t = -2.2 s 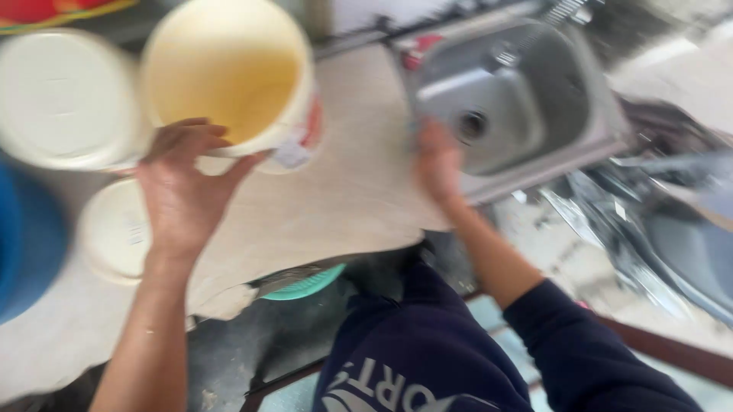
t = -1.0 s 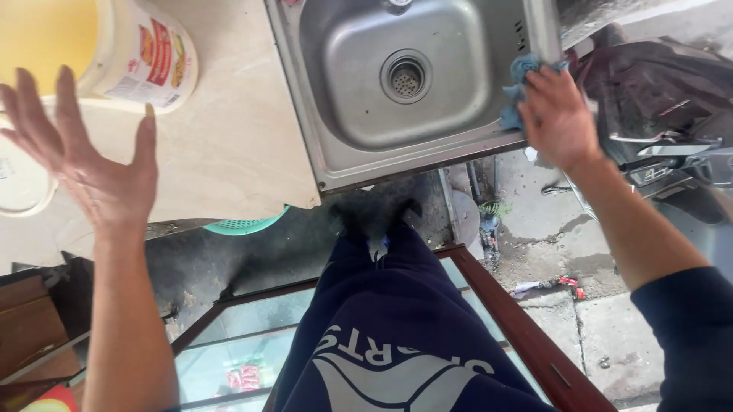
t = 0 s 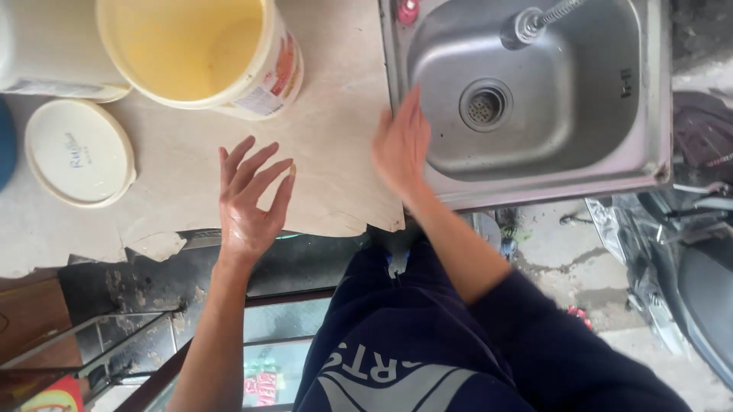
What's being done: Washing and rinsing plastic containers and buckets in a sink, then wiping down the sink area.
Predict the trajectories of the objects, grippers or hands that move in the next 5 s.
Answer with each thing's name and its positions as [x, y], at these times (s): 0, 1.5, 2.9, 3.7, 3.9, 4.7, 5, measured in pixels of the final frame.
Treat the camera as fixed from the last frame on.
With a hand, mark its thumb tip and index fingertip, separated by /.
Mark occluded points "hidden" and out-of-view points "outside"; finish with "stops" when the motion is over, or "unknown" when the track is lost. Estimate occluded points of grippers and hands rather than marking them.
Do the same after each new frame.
blue cleaning cloth: hidden [388, 125] outside outside outside outside outside
flexible chrome faucet hose: [552, 16] [552, 16] outside outside outside outside outside
left hand: [295, 175]/[295, 163] [356, 166]/[336, 126] [587, 0]/[558, 23] [557, 15]/[526, 27] [565, 11]/[530, 32] outside outside
right hand: [388, 116]/[416, 89] [392, 127]/[410, 88] [585, 1]/outside [495, 16]/[511, 4] [544, 12]/outside outside outside

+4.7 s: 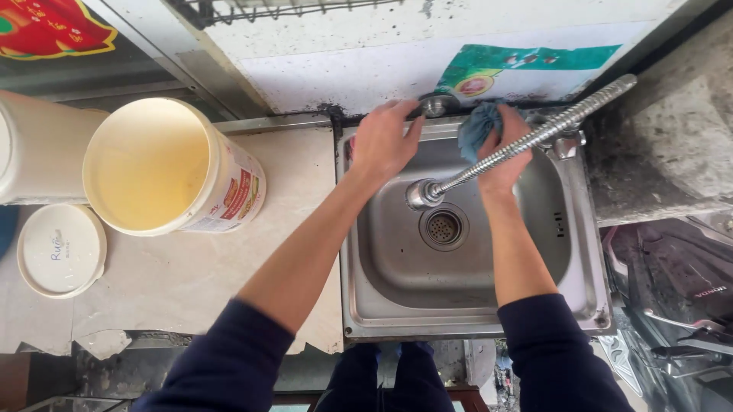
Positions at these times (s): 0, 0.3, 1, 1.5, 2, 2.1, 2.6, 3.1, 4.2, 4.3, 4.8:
blue cleaning cloth: [479, 129] [460, 139] [488, 150] [519, 103] [536, 101] [522, 105] [493, 116] [505, 116] [441, 126] [389, 129] [365, 153]
round metal drain strainer: [433, 105] [449, 105] [465, 102] [478, 99] stops
left hand: [421, 119]/[418, 109] [429, 111]/[432, 106] [465, 107]/[476, 108] [459, 117]/[465, 106] [453, 132]/[461, 115] [452, 129]/[461, 110] [457, 126]/[462, 108] [411, 116]/[415, 103] [319, 228]/[304, 194] stops
right hand: [496, 127]/[497, 107] [480, 134]/[474, 118] [511, 165]/[502, 148] [503, 123]/[521, 115] [517, 118]/[518, 142] [502, 126]/[510, 126] [490, 127]/[502, 107] [491, 144]/[493, 118] [445, 148]/[437, 124] [394, 152]/[383, 136] [375, 181]/[370, 147]

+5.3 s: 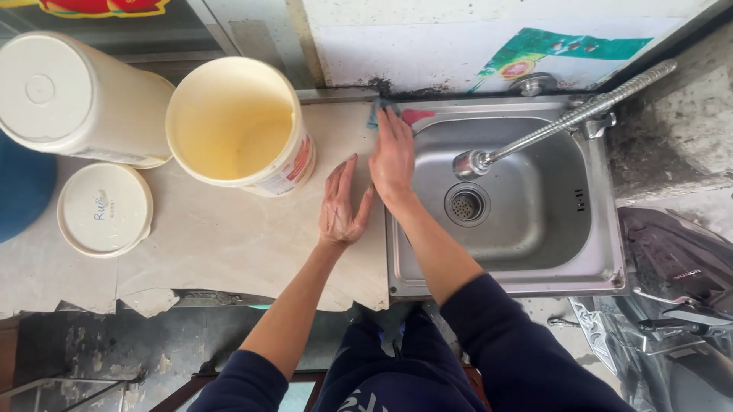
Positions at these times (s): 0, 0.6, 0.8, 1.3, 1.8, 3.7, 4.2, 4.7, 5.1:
blue cleaning cloth: [379, 114] [397, 254] [465, 234] [452, 200] [446, 211] hidden hidden hidden [428, 213]
chrome faucet handle: [597, 125] [597, 125] [597, 125] [597, 125] [597, 125] hidden hidden hidden [595, 145]
left hand: [372, 190]/[355, 155] [345, 182]/[334, 152] [408, 183]/[412, 163] [502, 165]/[514, 157] [452, 216]/[436, 202] [101, 161]/[140, 153] unknown
right hand: [385, 134]/[382, 110] [418, 268]/[396, 243] [486, 226]/[482, 205] [566, 156]/[587, 133] [495, 191]/[496, 176] unknown

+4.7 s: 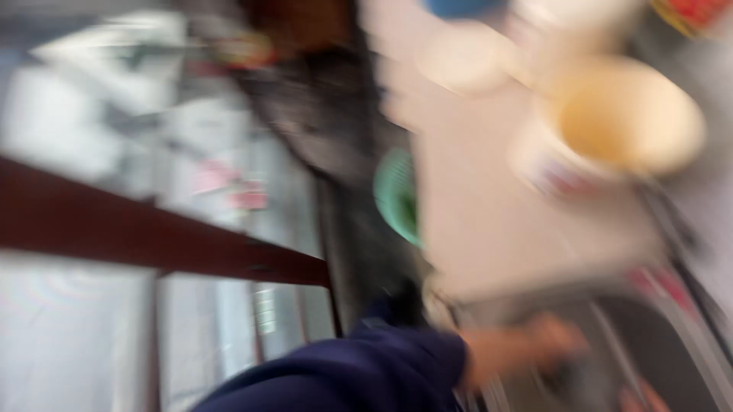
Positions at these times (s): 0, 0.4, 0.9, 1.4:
blue cleaning cloth: hidden [551, 362] [560, 389] outside
left hand: [576, 355]/[584, 361] [552, 346]/[553, 352] [567, 348]/[570, 381] outside

